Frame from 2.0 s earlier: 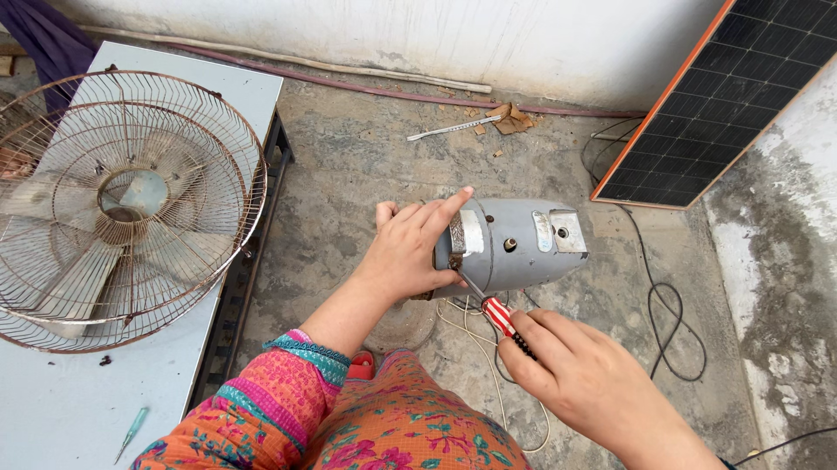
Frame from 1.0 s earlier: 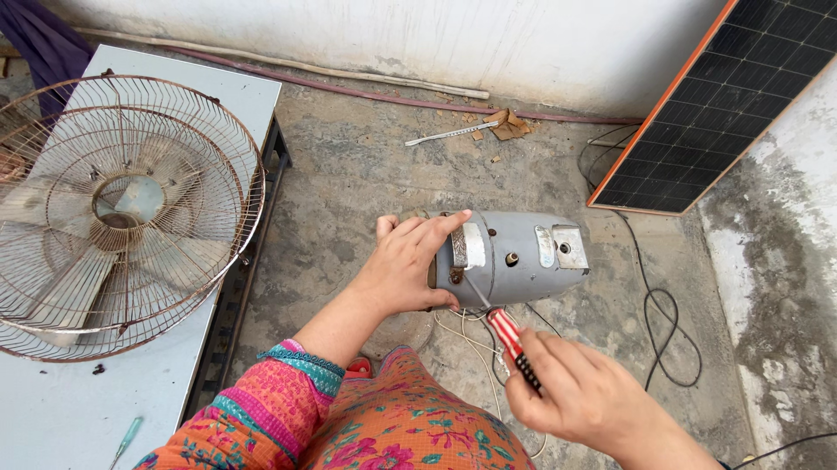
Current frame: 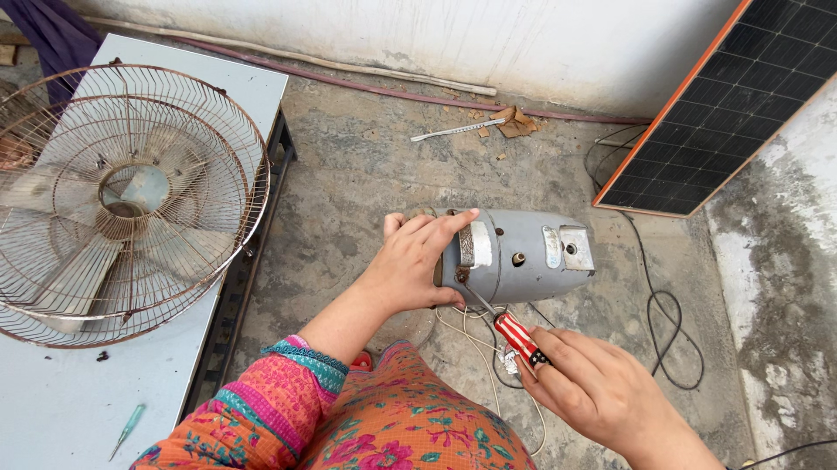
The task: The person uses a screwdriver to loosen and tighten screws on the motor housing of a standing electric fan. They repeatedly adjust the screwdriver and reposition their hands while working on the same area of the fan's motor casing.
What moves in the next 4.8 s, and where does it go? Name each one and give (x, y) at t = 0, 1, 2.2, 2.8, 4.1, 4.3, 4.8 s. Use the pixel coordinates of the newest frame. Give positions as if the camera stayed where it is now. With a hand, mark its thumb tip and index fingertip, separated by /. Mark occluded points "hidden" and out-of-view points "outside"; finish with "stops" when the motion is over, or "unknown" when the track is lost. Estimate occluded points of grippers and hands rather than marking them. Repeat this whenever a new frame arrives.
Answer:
screwdriver with stars-and-stripes handle: (513, 333) (505, 330) (495, 328) (529, 322) (588, 326) stops
left hand: (458, 311)/(473, 211) (460, 311)/(475, 213) (460, 309)/(478, 208) (460, 311)/(475, 214) (458, 277)/(474, 275) (466, 280)/(468, 267) (456, 271)/(455, 233)
right hand: (522, 366)/(544, 360) (509, 364)/(525, 349) (491, 355)/(514, 341) (559, 325)/(589, 315) (631, 332)/(640, 331) stops

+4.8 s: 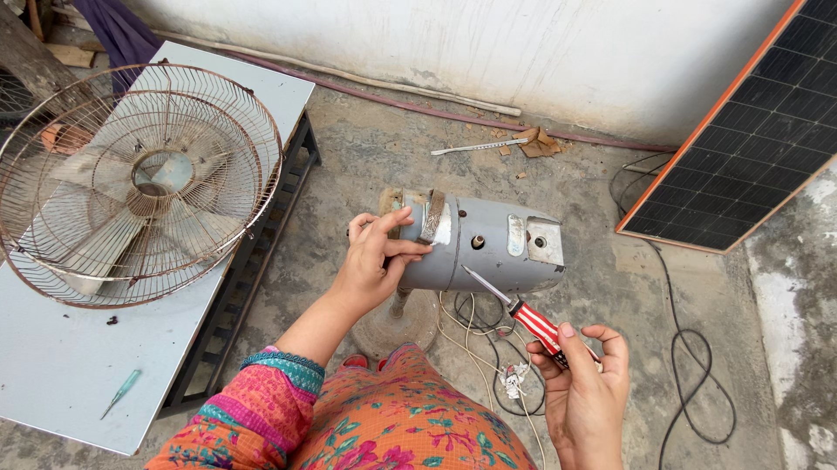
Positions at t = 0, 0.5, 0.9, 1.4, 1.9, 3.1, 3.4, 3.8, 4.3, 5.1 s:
screwdriver with stars-and-stripes handle: (532, 321) (532, 320) (529, 320) (537, 317) (514, 311) (446, 308) (436, 300) (438, 289) (439, 287) (436, 271)
left hand: (408, 251)/(401, 212) (414, 264)/(410, 237) (410, 259)/(421, 217) (430, 227)/(452, 191) (432, 234)/(443, 190) stops
right hand: (571, 329)/(586, 329) (569, 328)/(584, 326) (566, 326)/(582, 326) (574, 325)/(589, 324) (538, 326)/(580, 321) (442, 331)/(483, 321) (432, 323)/(472, 309) (435, 310)/(475, 289) (438, 315)/(465, 280) (448, 313)/(465, 268)

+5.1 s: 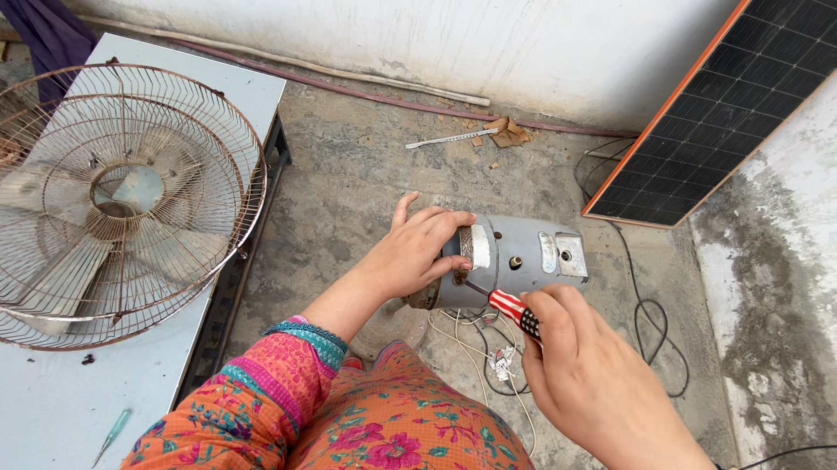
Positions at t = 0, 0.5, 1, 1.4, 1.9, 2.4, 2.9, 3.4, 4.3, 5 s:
screwdriver with stars-and-stripes handle: (506, 304) (504, 301) (497, 309) (494, 308) (499, 311) (492, 302) (490, 302) (498, 300) (497, 304) (524, 270)
left hand: (467, 266)/(470, 220) (468, 265)/(470, 218) (468, 261)/(468, 215) (467, 258)/(468, 214) (468, 258)/(468, 212) (468, 260)/(468, 214) (467, 260)/(469, 213) (465, 257)/(466, 214) (459, 259)/(460, 211) (360, 278)/(337, 233)
right hand: (523, 345)/(540, 299) (511, 340)/(524, 293) (504, 344)/(515, 305) (504, 355)/(510, 314) (505, 353)/(525, 308) (503, 345)/(509, 304) (496, 344)/(501, 307) (497, 325)/(536, 291) (496, 332)/(540, 292) (546, 293)/(606, 265)

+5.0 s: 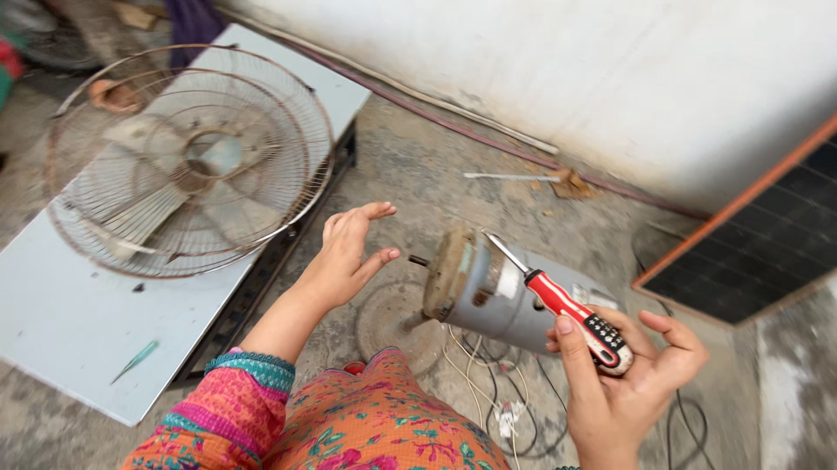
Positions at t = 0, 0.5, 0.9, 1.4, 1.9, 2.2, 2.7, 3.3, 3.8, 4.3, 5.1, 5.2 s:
screwdriver with stars-and-stripes handle: (553, 296) (380, 274) (256, 261) (123, 248) (158, 257) (178, 265) (161, 247) (193, 217) (307, 199) (367, 171) (512, 200) (516, 204)
small dark screw: hidden hidden hidden (85, 268) (117, 277) (116, 269) (112, 252) (105, 208) (215, 195) (293, 196) (401, 233) (386, 231)
left hand: (395, 256)/(387, 209) (266, 317)/(233, 281) (98, 324)/(54, 310) (83, 290)/(56, 283) (122, 278)/(98, 273) (118, 278)/(101, 269) (102, 276)/(77, 271) (105, 223)/(43, 185) (204, 207)/(160, 152) (278, 199)/(259, 142) (393, 243)/(357, 201) (381, 242)/(338, 201)
right hand: (568, 326)/(644, 318) (420, 278)/(431, 257) (280, 278)/(288, 241) (122, 256)/(146, 235) (150, 264)/(181, 244) (168, 274)/(199, 254) (159, 259)/(191, 227) (202, 255)/(210, 222) (310, 224)/(341, 202) (361, 206)/(417, 183) (538, 212)/(537, 198) (536, 213)/(526, 196)

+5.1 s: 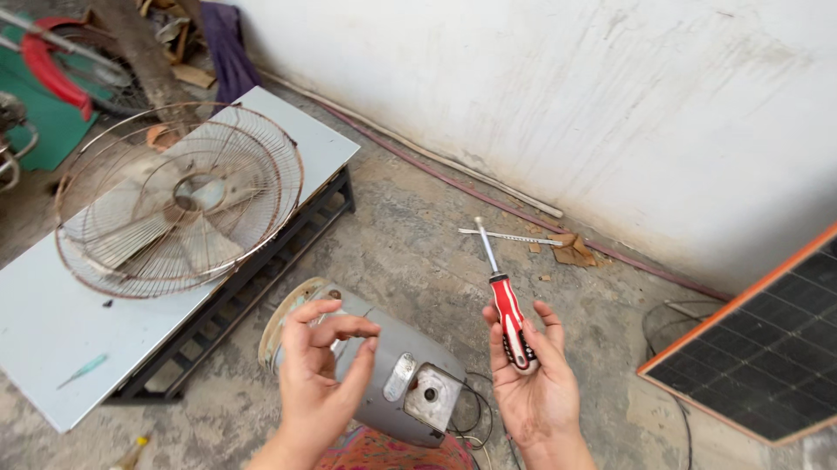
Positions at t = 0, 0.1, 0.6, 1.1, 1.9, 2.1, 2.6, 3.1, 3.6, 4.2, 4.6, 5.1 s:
screwdriver with stars-and-stripes handle: (507, 305) (511, 310) (484, 327) (364, 347) (304, 462) (298, 468) (271, 380) (264, 328) (254, 345) (246, 359) (238, 363) (237, 361)
small dark screw: (378, 336) (362, 334) (323, 354) (281, 409) outside outside (255, 436) (260, 365) (252, 378) (249, 389) hidden hidden
left hand: (369, 344)/(334, 304) (355, 344)/(313, 306) (320, 365)/(260, 332) (276, 425)/(207, 416) outside outside (259, 465)/outside (233, 400)/(155, 413) (244, 391)/(121, 460) (243, 393)/(122, 453) stops
right hand: (532, 324)/(537, 305) (528, 326)/(526, 302) (461, 345)/(497, 292) (344, 379)/(347, 301) outside/(257, 440) outside/(255, 446) (270, 426)/(239, 370) (264, 359)/(233, 317) (259, 372)/(218, 331) (252, 381)/(211, 338) (241, 391)/(203, 343) (243, 395)/(207, 343)

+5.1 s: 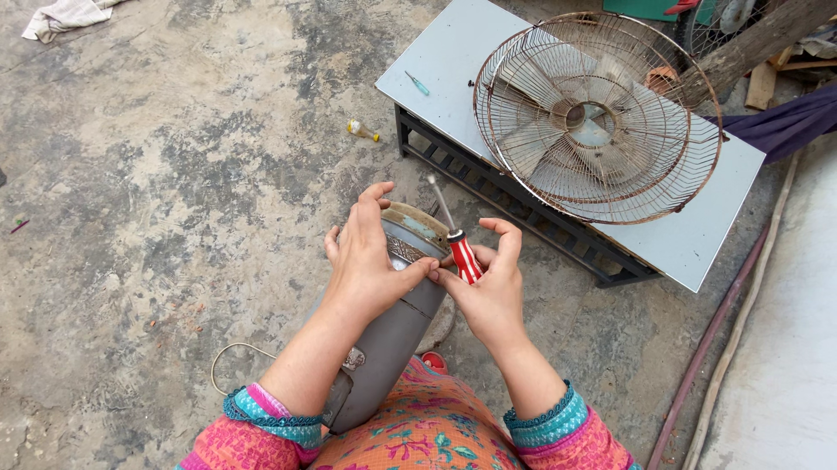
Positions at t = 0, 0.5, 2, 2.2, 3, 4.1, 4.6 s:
screwdriver with stars-and-stripes handle: (464, 257) (469, 271) (499, 303) (498, 301) (500, 301) (504, 301) (484, 302)
right hand: (433, 269)/(482, 225) (438, 274)/(482, 242) (503, 315)/(555, 271) (501, 313)/(555, 264) (503, 311)/(561, 267) (506, 310)/(565, 266) (489, 315)/(525, 267)

